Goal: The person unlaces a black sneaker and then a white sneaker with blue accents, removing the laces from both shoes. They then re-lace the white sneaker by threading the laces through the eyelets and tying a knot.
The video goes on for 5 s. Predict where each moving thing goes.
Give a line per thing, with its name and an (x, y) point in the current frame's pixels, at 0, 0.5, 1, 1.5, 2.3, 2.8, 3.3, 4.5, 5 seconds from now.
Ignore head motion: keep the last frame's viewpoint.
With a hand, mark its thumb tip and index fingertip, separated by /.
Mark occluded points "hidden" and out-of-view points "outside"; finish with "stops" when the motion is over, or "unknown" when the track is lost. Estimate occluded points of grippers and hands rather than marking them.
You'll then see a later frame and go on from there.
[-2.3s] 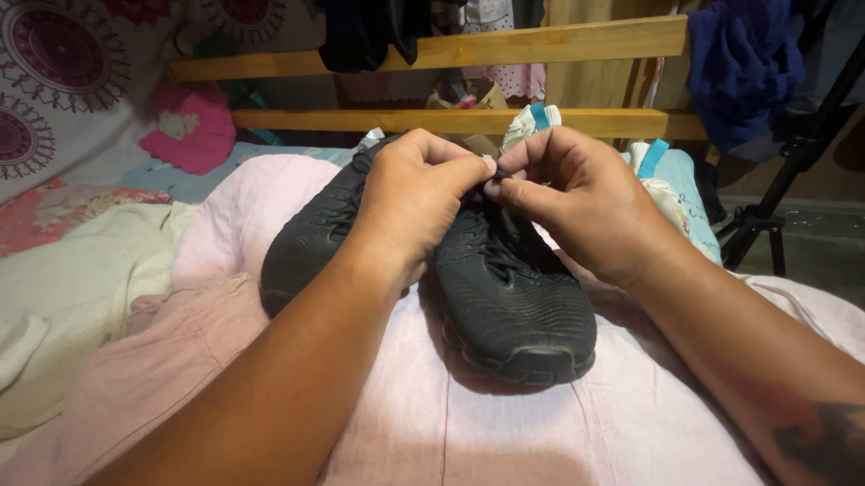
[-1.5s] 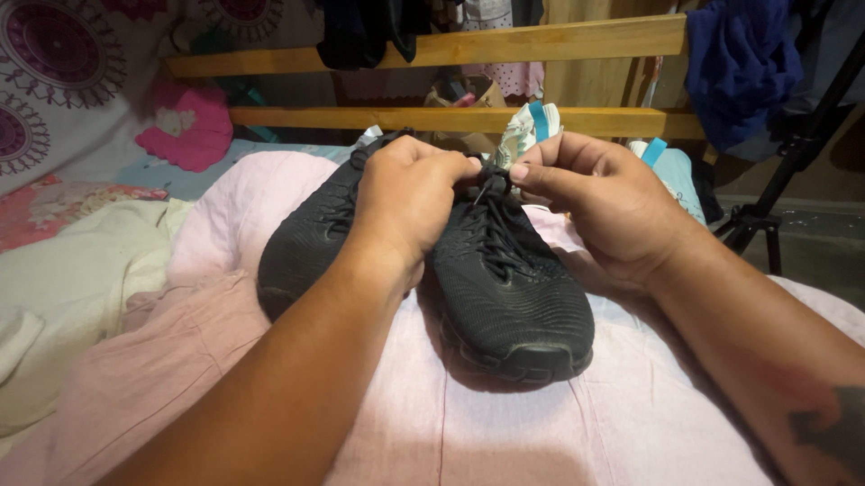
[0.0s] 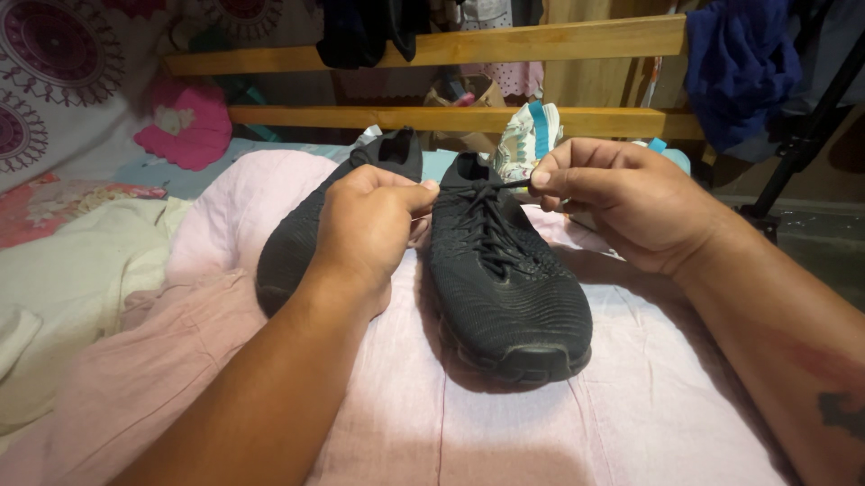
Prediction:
black sneaker: (506, 277) (506, 276) (507, 276) (510, 283) (513, 281) (509, 276) (507, 272) (514, 264) (460, 216)
left hand: (430, 184)/(421, 191) (424, 185)/(420, 193) (441, 197)/(427, 194) (483, 188)/(478, 176) (476, 206)/(473, 202) (463, 194)/(445, 172) (439, 185)/(434, 193) (464, 205)/(442, 235) (430, 163)/(416, 158)
right hand: (544, 175)/(548, 185) (550, 174)/(544, 183) (526, 196)/(521, 199) (498, 199)/(487, 183) (497, 201)/(486, 187) (524, 178)/(508, 189) (541, 171)/(528, 182) (528, 213)/(526, 214) (489, 200)/(490, 184)

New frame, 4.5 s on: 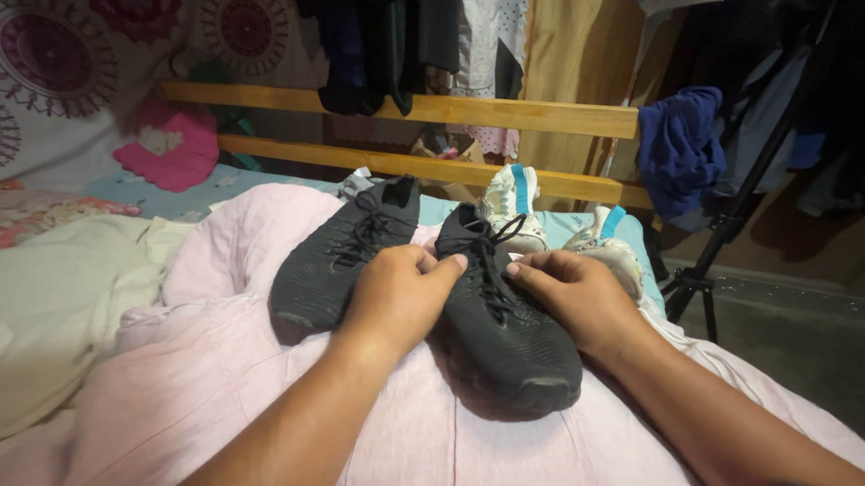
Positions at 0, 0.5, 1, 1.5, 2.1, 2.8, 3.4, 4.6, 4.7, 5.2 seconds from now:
black sneaker: (501, 317) (455, 279) (439, 275) (387, 274) (381, 270) (375, 265) (383, 251) stops
black sneaker: (338, 259) (316, 261) (346, 288) (328, 245) (318, 220) (309, 228) (306, 256) stops
white sneaker with blue accents: (605, 254) (605, 254) (605, 254) (605, 254) (605, 254) (605, 254) (605, 254) (588, 257) (586, 253) (533, 210)
left hand: (461, 260)/(437, 285) (428, 218)/(415, 212) (401, 236)/(368, 194) (315, 206)/(299, 178) (365, 240)/(338, 217) (370, 264)/(341, 227) (452, 256)/(427, 174) (406, 300)/(394, 259) (411, 304)/(395, 262) (418, 297)/(400, 267)
right hand: (515, 271)/(511, 271) (482, 258)/(480, 242) (440, 288)/(467, 252) (390, 292)/(427, 223) (399, 276)/(425, 231) (380, 281)/(398, 237) (488, 264)/(493, 239) (590, 288)/(615, 251) (588, 285)/(611, 249) (552, 263)/(568, 224)

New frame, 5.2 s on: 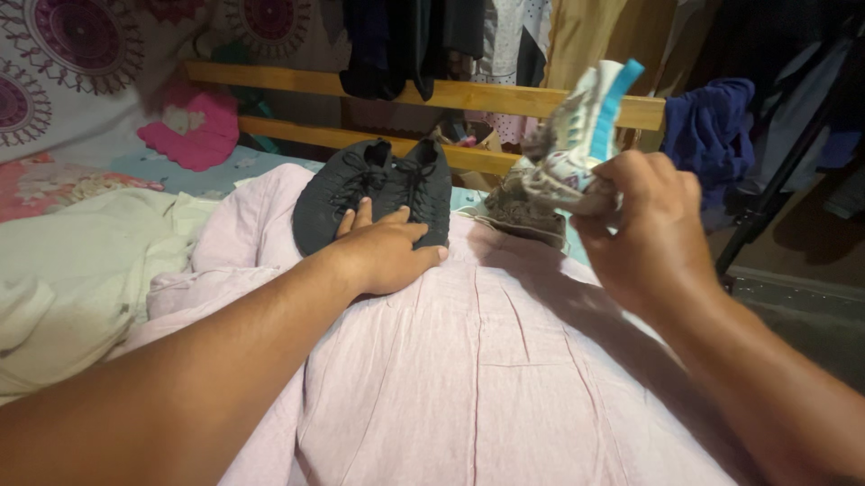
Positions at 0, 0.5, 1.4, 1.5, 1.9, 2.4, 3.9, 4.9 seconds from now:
white sneaker with blue accents: (574, 149) (515, 179) (508, 218) (507, 219) (507, 219) (506, 221) (507, 219) (515, 227)
white shoelace: (725, 350) (725, 350) (725, 350) (725, 350) (667, 319) (661, 304) (548, 228) (563, 250)
left hand: (443, 254)/(424, 227) (452, 226)/(440, 210) (484, 221)/(464, 226) (477, 218)/(463, 225) (476, 219)/(465, 228) (475, 220)/(464, 228) (472, 214)/(468, 207) (506, 208)/(504, 205)
right hand: (580, 222)/(600, 183) (530, 261)/(536, 215) (609, 278)/(625, 276) (623, 294)/(636, 294) (646, 302)/(634, 300) (611, 250)/(617, 248) (539, 221)/(541, 215) (547, 228)/(545, 219)

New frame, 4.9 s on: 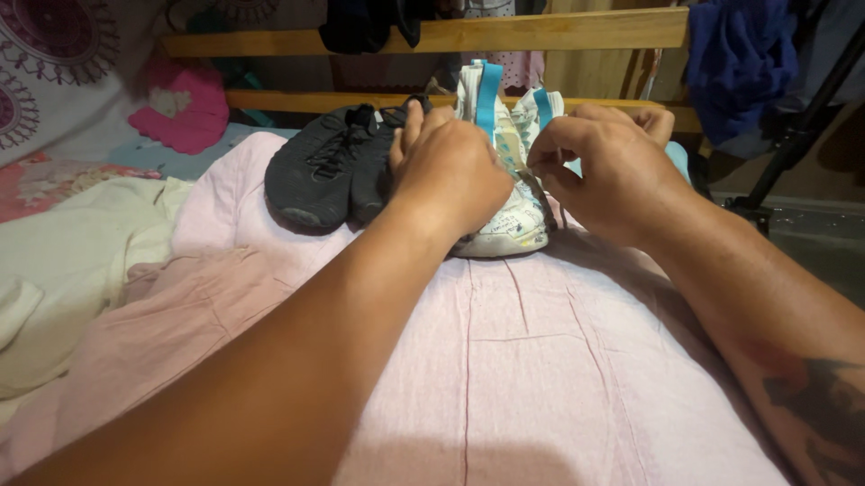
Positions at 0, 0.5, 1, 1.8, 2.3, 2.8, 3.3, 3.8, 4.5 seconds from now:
white shoelace: (551, 203) (564, 215) (553, 208) (532, 181) (523, 174) (560, 223) (559, 223) (512, 202) (511, 185)
left hand: (494, 162)/(492, 159) (514, 181)/(521, 176) (516, 187)/(512, 187) (502, 168)/(484, 157) (491, 186)/(479, 156) (477, 196)/(486, 173) (479, 197)/(481, 171) (473, 186)/(483, 184) (464, 171)/(465, 171)
right hand: (541, 179)/(537, 170) (547, 173)/(546, 174) (527, 185)/(528, 176) (535, 189)/(517, 166) (527, 187)/(530, 178) (546, 202)/(540, 197) (534, 202)/(530, 197) (516, 208)/(515, 196) (519, 198)/(520, 184)

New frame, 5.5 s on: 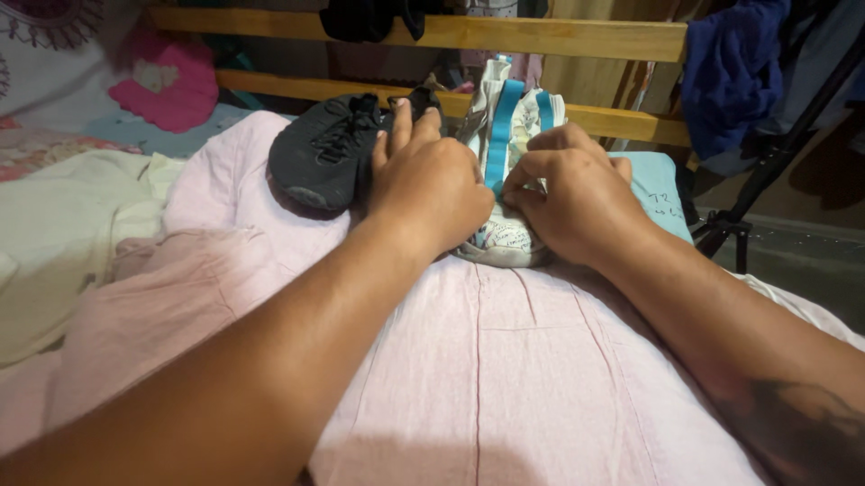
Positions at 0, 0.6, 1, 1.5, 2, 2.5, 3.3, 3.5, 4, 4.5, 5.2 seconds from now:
white shoelace: (503, 196) (555, 215) (554, 217) (643, 245) (762, 281) (732, 262) (717, 258) (764, 278) (505, 182) (497, 185) (499, 177)
left hand: (473, 193)/(477, 181) (461, 183)/(470, 175) (459, 184)/(468, 179) (466, 190)/(465, 183) (464, 198)/(458, 145) (477, 192)/(472, 142) (481, 176)/(467, 177) (485, 172)/(482, 188) (478, 168)/(474, 179) (463, 173)/(462, 175) (441, 165)/(451, 128)
right hand: (513, 200)/(511, 196) (511, 191)/(504, 165) (516, 190)/(507, 181) (516, 195)/(509, 192) (505, 195)/(500, 190) (505, 195)/(495, 183) (505, 187)/(505, 176) (510, 186)/(512, 176) (517, 191)/(515, 177) (503, 195)/(501, 186) (502, 187)/(504, 170)

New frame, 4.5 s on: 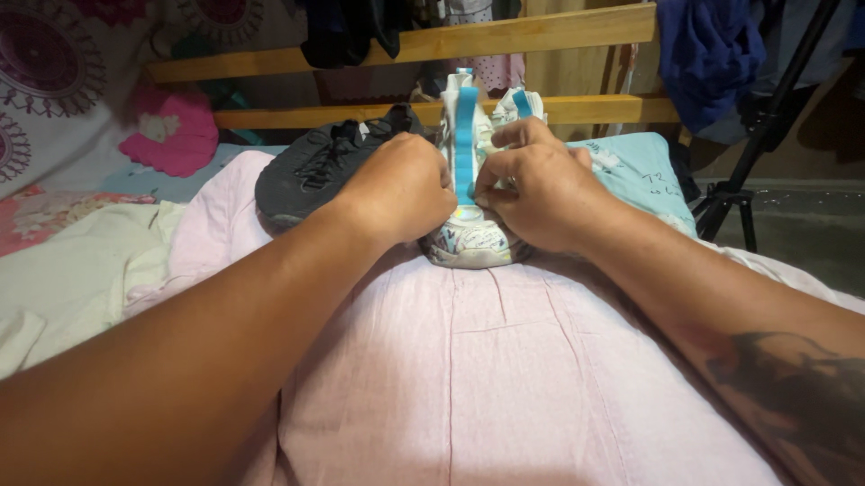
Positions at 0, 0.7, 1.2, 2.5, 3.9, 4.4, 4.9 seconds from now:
white shoelace: (476, 197) (475, 190) (465, 185) (438, 203) (445, 192) (447, 191) (435, 182)
left hand: (440, 191)/(440, 192) (417, 186)/(424, 148) (427, 176)/(414, 153) (445, 208)/(415, 165) (438, 194)/(417, 159) (441, 190)/(433, 197) (418, 172)/(415, 175)
right hand: (483, 206)/(479, 198) (480, 199)/(480, 182) (471, 185)/(472, 156) (458, 205)/(457, 192) (459, 201)/(457, 186) (454, 202)/(460, 186) (455, 211)/(466, 157)

